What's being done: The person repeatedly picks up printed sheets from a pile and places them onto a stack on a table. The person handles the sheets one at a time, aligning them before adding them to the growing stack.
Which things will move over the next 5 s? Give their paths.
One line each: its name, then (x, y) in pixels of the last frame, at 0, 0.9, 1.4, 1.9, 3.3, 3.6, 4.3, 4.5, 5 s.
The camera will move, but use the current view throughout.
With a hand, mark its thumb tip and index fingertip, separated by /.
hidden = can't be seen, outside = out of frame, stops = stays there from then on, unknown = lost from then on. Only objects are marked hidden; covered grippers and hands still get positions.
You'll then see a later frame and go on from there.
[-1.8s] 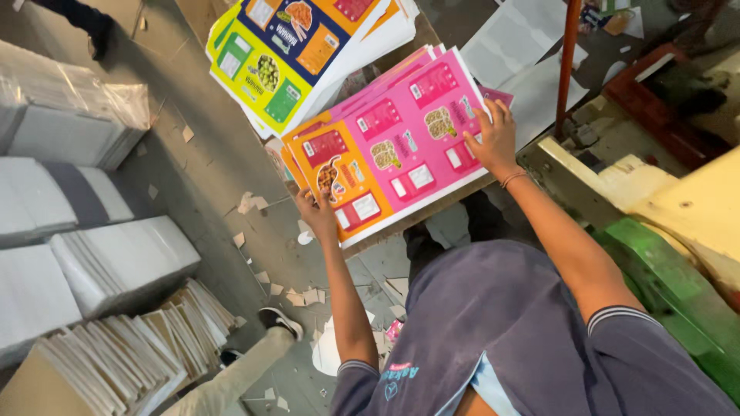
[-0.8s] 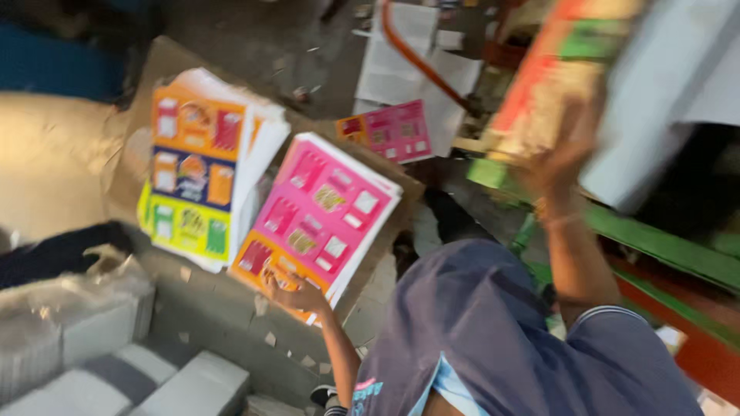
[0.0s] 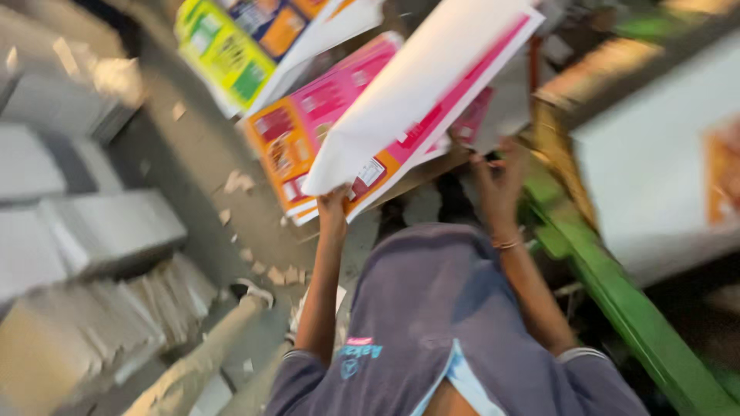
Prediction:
pink and orange printed sheet: (422, 98) (361, 143) (350, 131) (362, 137) hidden hidden hidden hidden hidden
pink and orange printed sheet: (723, 171) hidden hidden (696, 117) (354, 136) (349, 132) (312, 127) stops
pink and orange printed sheet: hidden hidden hidden hidden hidden hidden (697, 162) (556, 124) (374, 110)
left hand: (350, 182)/(342, 170) (293, 185)/(304, 192) (290, 185)/(283, 185) (477, 161)/(474, 135) (304, 191)/(268, 188) (313, 198)/(276, 187) (493, 182)/(496, 140) (442, 182)/(447, 156) (316, 191)/(319, 189)
right hand: (473, 156)/(496, 136) (435, 111)/(454, 102) (435, 154)/(457, 127) (676, 125)/(695, 122) (428, 160)/(446, 120) (429, 157)/(441, 136) (617, 156)/(645, 166) (486, 185)/(484, 166) (474, 109)/(458, 109)

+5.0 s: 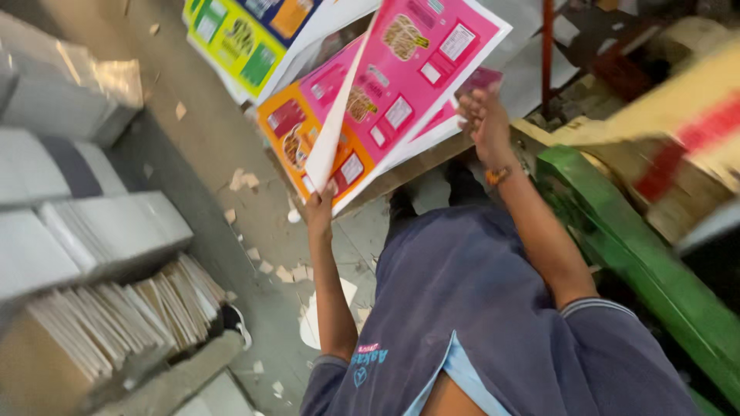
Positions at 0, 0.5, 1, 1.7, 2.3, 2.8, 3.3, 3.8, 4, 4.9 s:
pink and orange printed sheet: (387, 92) (357, 113) (357, 110) (364, 114) hidden hidden hidden hidden hidden hidden
pink and orange printed sheet: hidden hidden hidden (586, 51) (355, 95) (357, 108) (354, 116) (348, 102) stops
pink and orange printed sheet: hidden hidden hidden outside hidden hidden hidden outside (682, 82) (399, 139)
left hand: (329, 183)/(332, 181) (315, 181)/(294, 177) (325, 206)/(296, 175) (491, 119)/(485, 98) (282, 147)/(268, 140) (296, 146)/(270, 141) (367, 144)/(354, 132) (546, 155)/(555, 128) (527, 135)/(527, 98) (313, 131)/(326, 126)
right hand: (495, 82)/(475, 86) (446, 91)/(461, 76) (441, 131)/(455, 101) (559, 132)/(556, 118) (456, 100)/(465, 90) (432, 107)/(451, 88) (479, 195)/(482, 153) outside (566, 139)/(583, 122) (454, 80)/(454, 65)

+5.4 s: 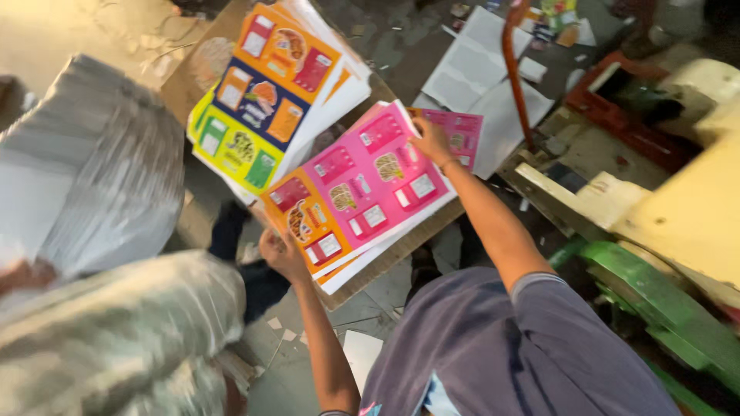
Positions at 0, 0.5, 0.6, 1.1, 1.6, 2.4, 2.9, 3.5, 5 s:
pink and orange printed sheet: (353, 187) (353, 203) (352, 205) (357, 206) hidden hidden hidden hidden hidden
pink and orange printed sheet: outside outside outside (576, 110) (365, 188) (361, 205) (394, 214) (394, 214) hidden
pink and orange printed sheet: hidden hidden hidden outside outside hidden hidden (524, 148) (354, 193)
left hand: (288, 227)/(270, 226) (366, 237)/(336, 223) (369, 230)/(342, 216) (491, 171)/(487, 162) (305, 216)/(274, 207) (356, 191)/(328, 176) (406, 87)/(391, 65) (477, 185)/(464, 165) (309, 225)/(273, 229)
right hand: (396, 133)/(401, 113) (468, 217)/(472, 187) (650, 226)/(655, 202) (571, 183)/(555, 172) (455, 174)/(468, 158) (456, 184)/(477, 160) (664, 278)/(688, 248) (534, 198)/(517, 180) (427, 175)/(442, 144)

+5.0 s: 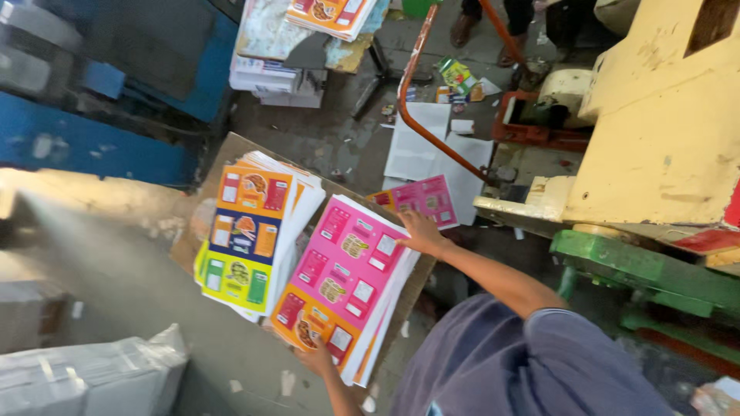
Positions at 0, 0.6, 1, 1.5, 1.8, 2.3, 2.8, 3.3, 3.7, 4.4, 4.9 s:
pink and orange printed sheet: hidden outside (443, 173) (457, 216) (376, 185) (341, 281) (344, 292) (325, 286) (325, 286) hidden hidden
pink and orange printed sheet: hidden hidden outside outside outside outside outside (491, 177) (371, 249) (340, 277) (347, 278)
left hand: (315, 326)/(285, 341) (409, 245)/(394, 233) (399, 232)/(382, 211) (395, 233)/(368, 229) (337, 298)/(332, 281) (348, 332)/(343, 335) (356, 346)/(362, 343) (438, 252)/(431, 243) (334, 334)/(322, 331) (320, 341)/(317, 338) (370, 351)/(352, 330)
right hand: (393, 241)/(394, 213) (615, 107)/(656, 92) (492, 211)/(476, 206) (442, 245)/(445, 242) (421, 262)/(420, 262) (403, 281)/(384, 265) (602, 164)/(613, 146) (466, 192)/(485, 171) (416, 224)/(420, 207) (389, 251)/(389, 216) (439, 257)/(436, 232)

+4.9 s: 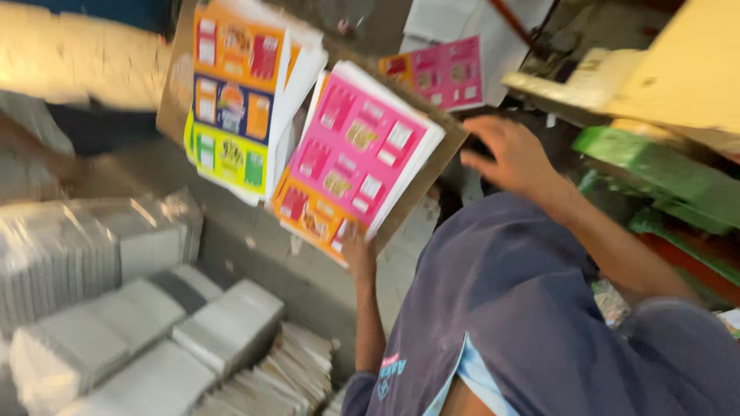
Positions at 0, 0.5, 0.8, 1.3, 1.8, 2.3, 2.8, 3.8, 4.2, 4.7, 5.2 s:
pink and orange printed sheet: (353, 162) (340, 172) (340, 172) hidden hidden hidden hidden hidden hidden hidden hidden
pink and orange printed sheet: hidden outside (468, 48) (348, 162) (341, 148) (349, 146) (357, 161) hidden hidden hidden hidden
pink and orange printed sheet: hidden hidden outside outside outside outside outside (353, 151) (370, 153) (379, 147) (344, 166)
left hand: (373, 234)/(356, 215) (449, 168)/(422, 142) (396, 141)/(391, 128) (296, 212)/(278, 210) (313, 117)/(284, 110) (354, 85)/(312, 66) (538, 160)/(529, 122) (307, 220)/(284, 239) (360, 230)/(375, 213) (348, 231)/(381, 218) (502, 146)/(494, 133)
right hand: (465, 155)/(468, 122) outside (530, 138)/(531, 129) (428, 124)/(437, 109) (424, 161)/(434, 160) (417, 143)/(436, 140) outside (417, 120)/(422, 104) (293, 168)/(291, 135) (295, 165)/(292, 135) outside

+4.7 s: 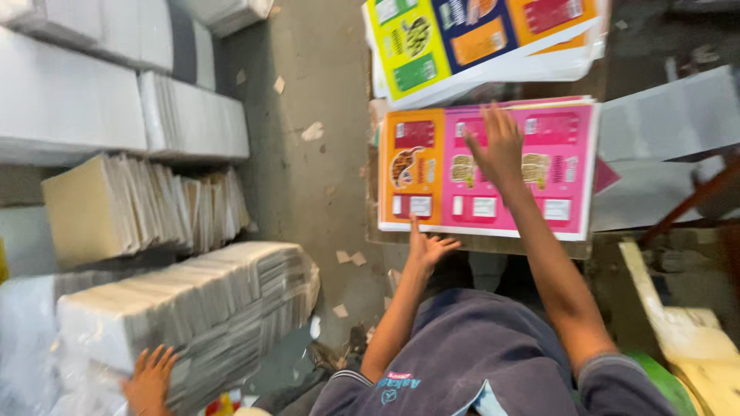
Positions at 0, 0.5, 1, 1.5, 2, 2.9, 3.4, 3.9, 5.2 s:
pink and orange printed sheet: (486, 170) (440, 145) (440, 145) (440, 145) hidden hidden hidden hidden hidden
pink and orange printed sheet: hidden outside outside (568, 206) (487, 176) (562, 246) (562, 246) hidden hidden
pink and orange printed sheet: hidden hidden outside hidden hidden hidden (642, 163) (488, 175) (496, 202)
left hand: (406, 205)/(428, 219) (592, 301)/(591, 281) (582, 307)/(625, 278) (443, 216)/(446, 202) (394, 181)/(380, 168) (583, 284)/(595, 258) (495, 247)/(499, 224) (407, 180)/(404, 161) (577, 314)/(605, 295)
right hand: (460, 128)/(481, 100) outside (587, 303)/(600, 274) (669, 215)/(658, 202) (550, 213)/(607, 204) unknown

